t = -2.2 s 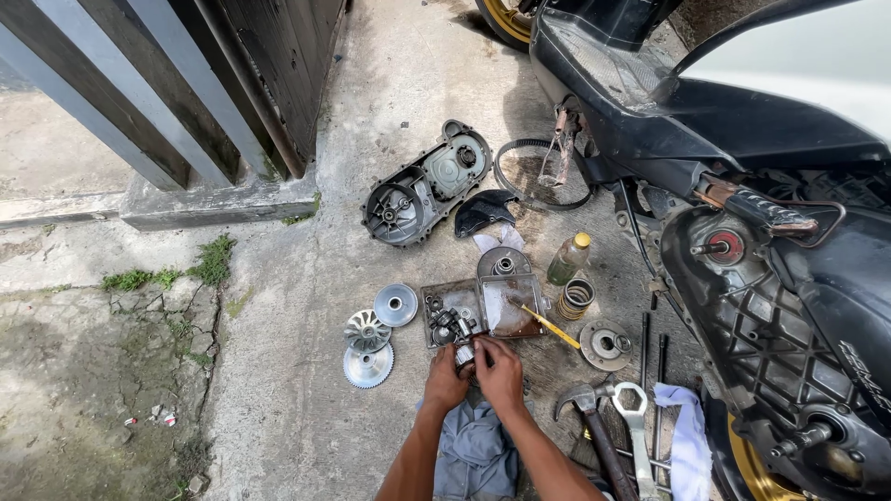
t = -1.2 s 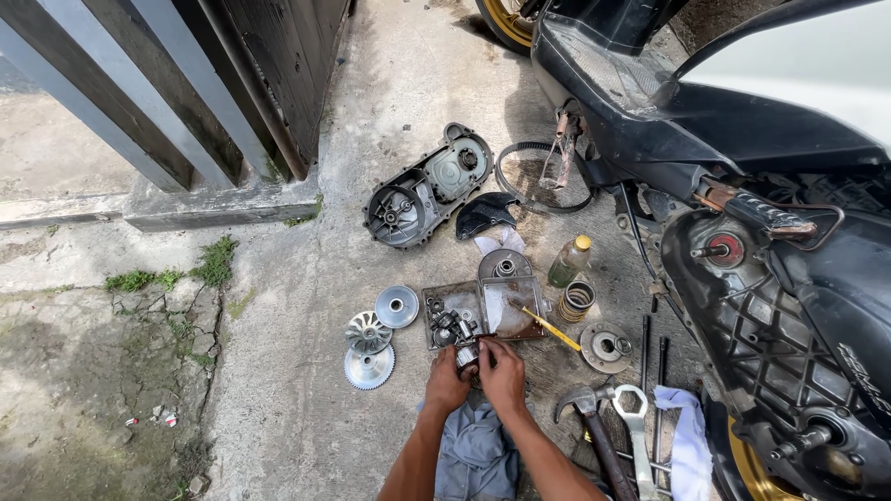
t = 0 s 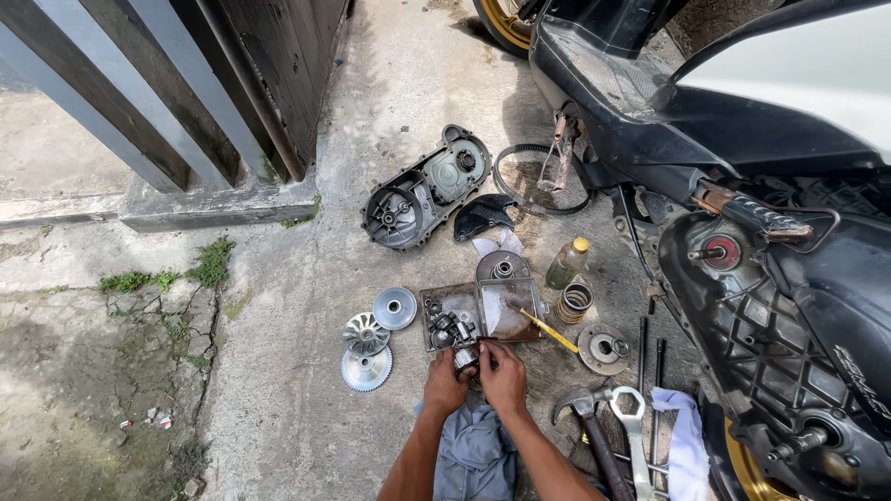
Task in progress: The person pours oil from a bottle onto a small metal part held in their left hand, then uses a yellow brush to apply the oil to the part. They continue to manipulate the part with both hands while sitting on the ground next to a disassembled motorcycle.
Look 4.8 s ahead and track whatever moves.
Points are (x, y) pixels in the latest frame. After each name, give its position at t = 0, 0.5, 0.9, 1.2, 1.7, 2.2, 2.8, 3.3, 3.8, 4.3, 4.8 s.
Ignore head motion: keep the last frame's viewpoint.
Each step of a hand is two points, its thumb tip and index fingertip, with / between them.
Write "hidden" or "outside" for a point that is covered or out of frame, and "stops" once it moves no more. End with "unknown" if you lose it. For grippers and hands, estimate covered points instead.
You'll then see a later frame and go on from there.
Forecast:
right hand: (484, 350)/(484, 344) (469, 359)/(468, 350) (478, 360)/(477, 351) (481, 359)/(481, 350) (468, 369)/(467, 360) (466, 371)/(465, 361) (467, 368)/(466, 357) (488, 350)/(489, 343) (478, 366)/(474, 354) (488, 359)/(485, 351) (481, 363)/(475, 350)

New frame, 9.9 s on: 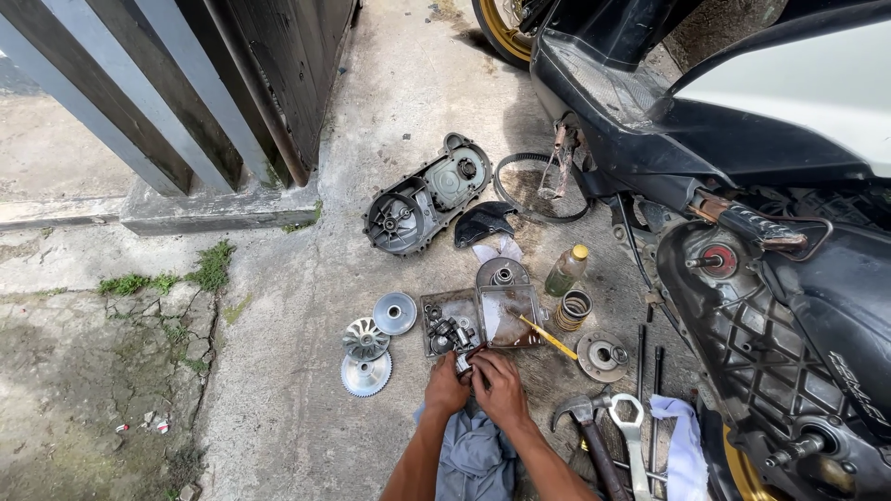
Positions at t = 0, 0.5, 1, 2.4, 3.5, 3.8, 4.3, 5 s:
right hand: (475, 373)/(471, 359) (474, 374)/(469, 361) (474, 374)/(468, 362) (488, 360)/(484, 352) (475, 366)/(470, 355) (476, 363)/(475, 353) (479, 355)/(479, 348) (470, 359)/(471, 351)

